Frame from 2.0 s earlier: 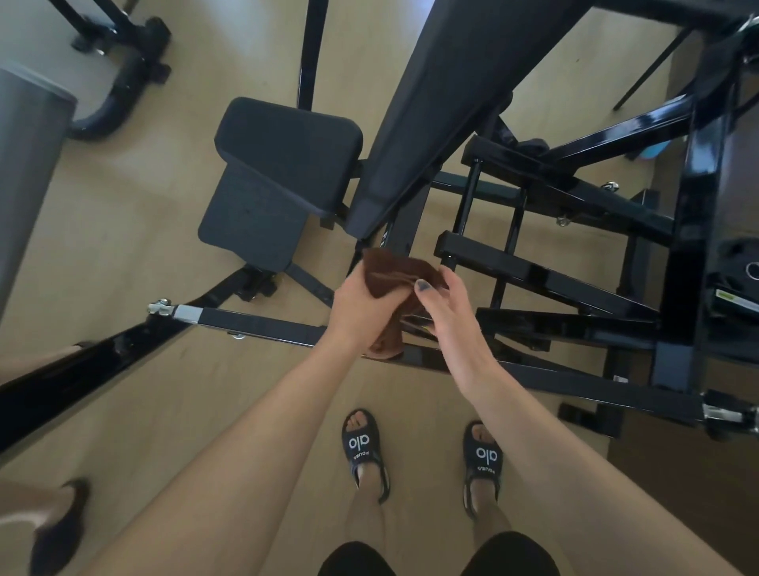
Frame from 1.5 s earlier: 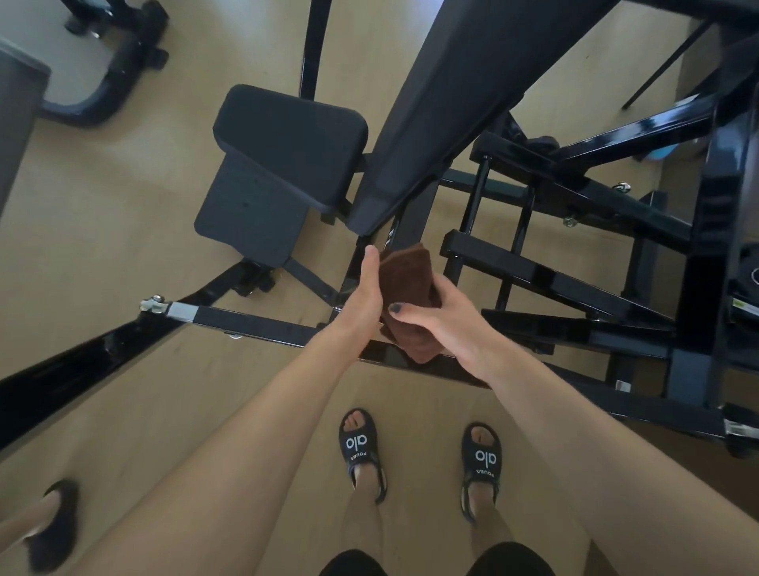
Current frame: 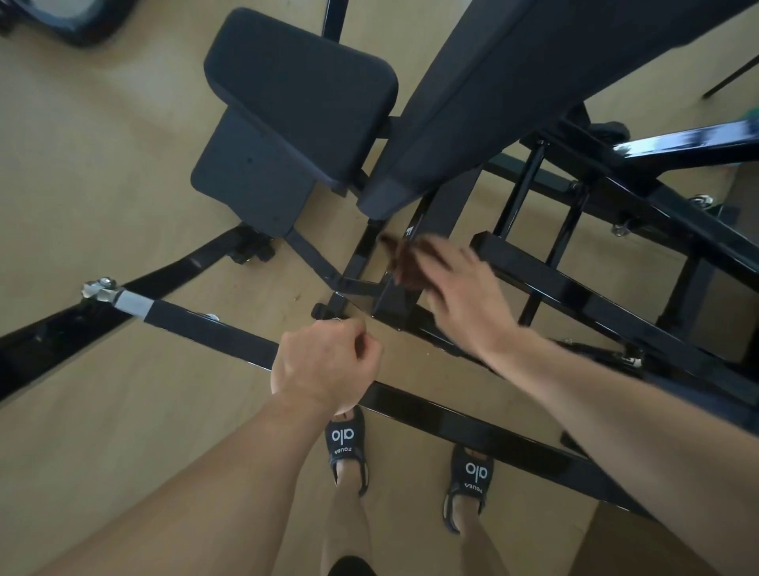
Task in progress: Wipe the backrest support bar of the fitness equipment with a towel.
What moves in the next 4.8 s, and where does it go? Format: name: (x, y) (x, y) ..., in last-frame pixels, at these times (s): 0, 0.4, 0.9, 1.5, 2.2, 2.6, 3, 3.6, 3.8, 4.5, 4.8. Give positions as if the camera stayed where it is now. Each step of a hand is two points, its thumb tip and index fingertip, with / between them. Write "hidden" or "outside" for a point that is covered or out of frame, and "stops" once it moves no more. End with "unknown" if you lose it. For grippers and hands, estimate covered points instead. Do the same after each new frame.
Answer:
brown towel: (406, 261) (480, 184) (411, 290) (417, 295) (419, 324) (393, 257) (393, 209) (482, 215) (448, 257) (440, 209) (360, 297)
right hand: (431, 290)/(414, 252) (489, 203)/(490, 165) (422, 307)/(410, 271) (416, 316)/(414, 295) (416, 306)/(423, 285) (402, 289)/(401, 256) (414, 243)/(410, 214) (474, 231)/(485, 205) (449, 257)/(463, 242) (427, 246)/(435, 229) (379, 321)/(362, 285)

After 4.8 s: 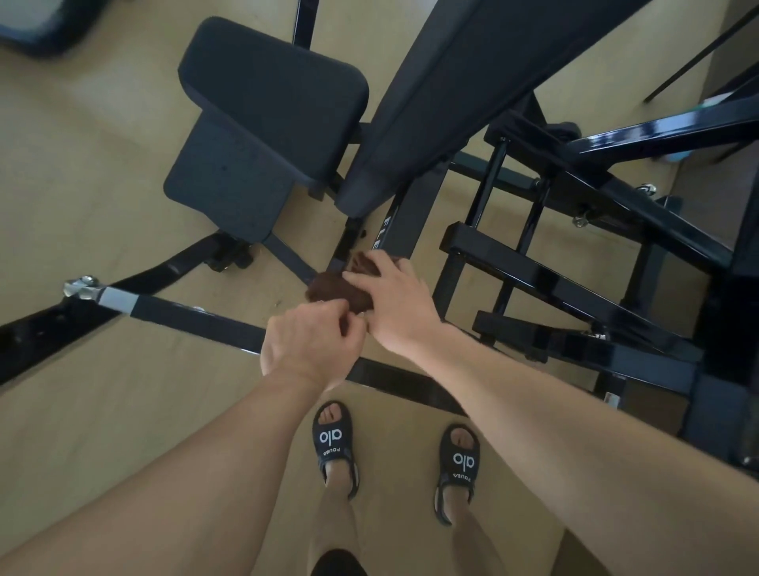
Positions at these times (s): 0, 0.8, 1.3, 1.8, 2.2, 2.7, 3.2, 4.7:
brown towel: (344, 285) outside hidden hidden hidden outside outside outside

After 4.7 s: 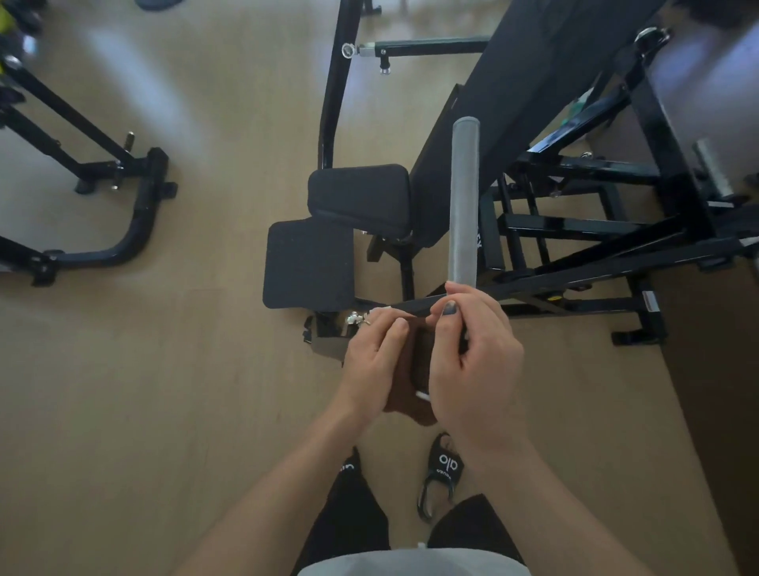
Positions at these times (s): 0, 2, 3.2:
brown towel: (414, 371) (352, 359) (328, 356)
left hand: (401, 319)/(419, 325) (343, 339)/(352, 334) (314, 335)/(323, 333)
right hand: (459, 306)/(435, 314) (401, 396)/(457, 391) (323, 345)/(341, 346)

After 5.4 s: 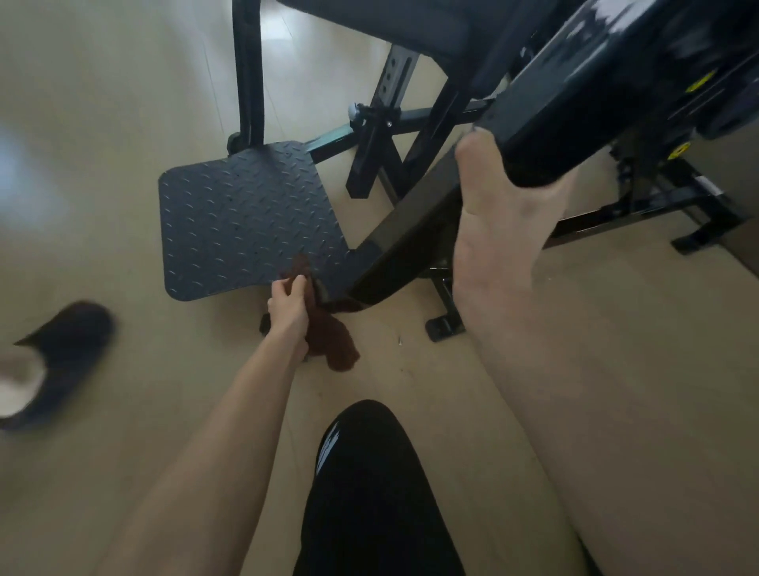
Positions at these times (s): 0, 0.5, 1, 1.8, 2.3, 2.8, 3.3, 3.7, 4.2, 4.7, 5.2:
brown towel: (323, 327) (384, 314) (448, 350) (469, 309) (466, 292) (468, 287) (471, 291) (472, 298) (443, 261) (435, 258) (435, 251)
left hand: (297, 274)/(295, 280) (326, 264)/(342, 274) (417, 308)/(401, 307) (472, 272)/(463, 276) (482, 299)/(476, 288) (467, 292)/(469, 277) (461, 307)/(468, 290) (471, 314)/(476, 301) (444, 234)/(440, 228) (450, 249)/(449, 238) (438, 274)/(450, 257)
right hand: (466, 134)/(529, 108) (460, 184)/(533, 149) (493, 204)/(488, 192) (515, 280)/(506, 274) (494, 299)/(482, 280) (479, 289)/(467, 270) (482, 297)/(466, 284) (491, 296)/(477, 269) (494, 269)/(488, 246) (496, 269)/(490, 244) (488, 276)/(482, 249)

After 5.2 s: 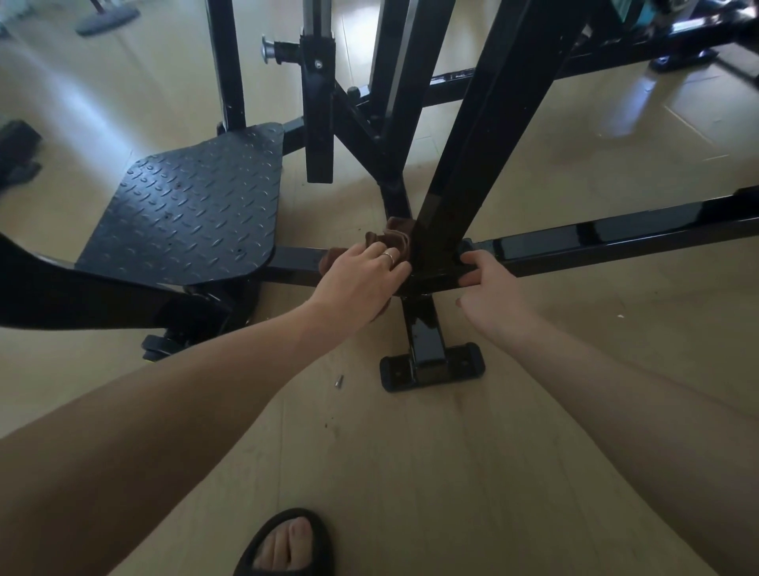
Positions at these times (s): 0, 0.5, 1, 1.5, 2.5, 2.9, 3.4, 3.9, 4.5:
brown towel: (377, 252) (354, 249) (377, 281) (399, 239) (403, 220) (403, 241) (403, 226) (404, 271) (478, 320)
left hand: (384, 289)/(403, 263) (344, 185)/(341, 177) (408, 225)/(414, 223) (406, 208)/(410, 204) (405, 196)/(405, 191) (409, 221)/(414, 218) (408, 201)/(412, 197) (409, 236)/(406, 233) (481, 259)/(478, 256)
right hand: (464, 298)/(463, 253) (473, 277)/(483, 229) (447, 281)/(452, 246) (436, 299)/(446, 232) (442, 301)/(450, 226) (452, 296)/(446, 228) (503, 305)/(484, 237) (481, 297)/(468, 233) (501, 266)/(499, 243)

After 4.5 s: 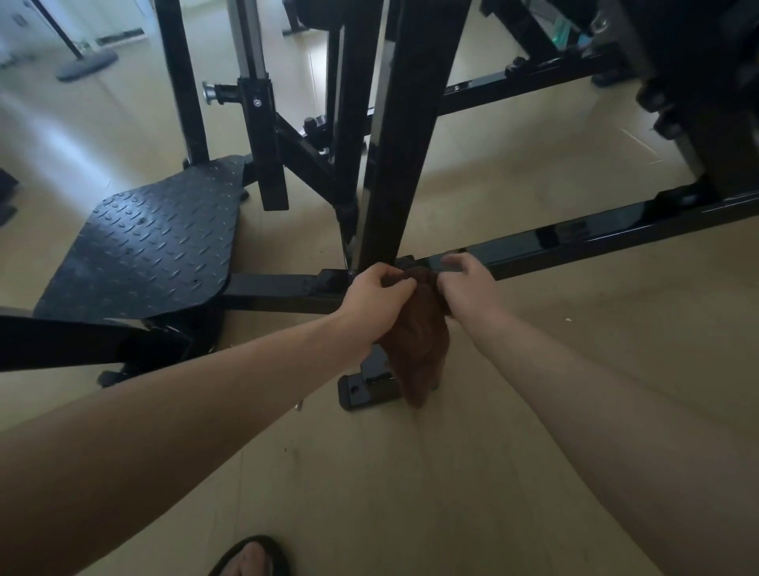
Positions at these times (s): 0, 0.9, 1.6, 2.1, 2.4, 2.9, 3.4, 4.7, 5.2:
brown towel: (416, 333) (461, 265) (460, 248) (464, 245) (548, 226) (463, 240) (465, 237) (577, 210) (625, 208)
left hand: (411, 274)/(410, 271) (407, 302)/(405, 242) (403, 296)/(403, 241) (410, 297)/(407, 240) (414, 288)/(410, 238) (403, 293)/(422, 247) (423, 281)/(429, 240) (519, 256)/(500, 231) (524, 253)/(504, 236)
right hand: (435, 279)/(434, 258) (455, 226)/(463, 207) (420, 252)/(421, 247) (417, 244)/(423, 245) (509, 211)/(516, 218) (424, 238)/(424, 237) (427, 242)/(428, 235) (535, 212)/(533, 214) (579, 206)/(577, 210)

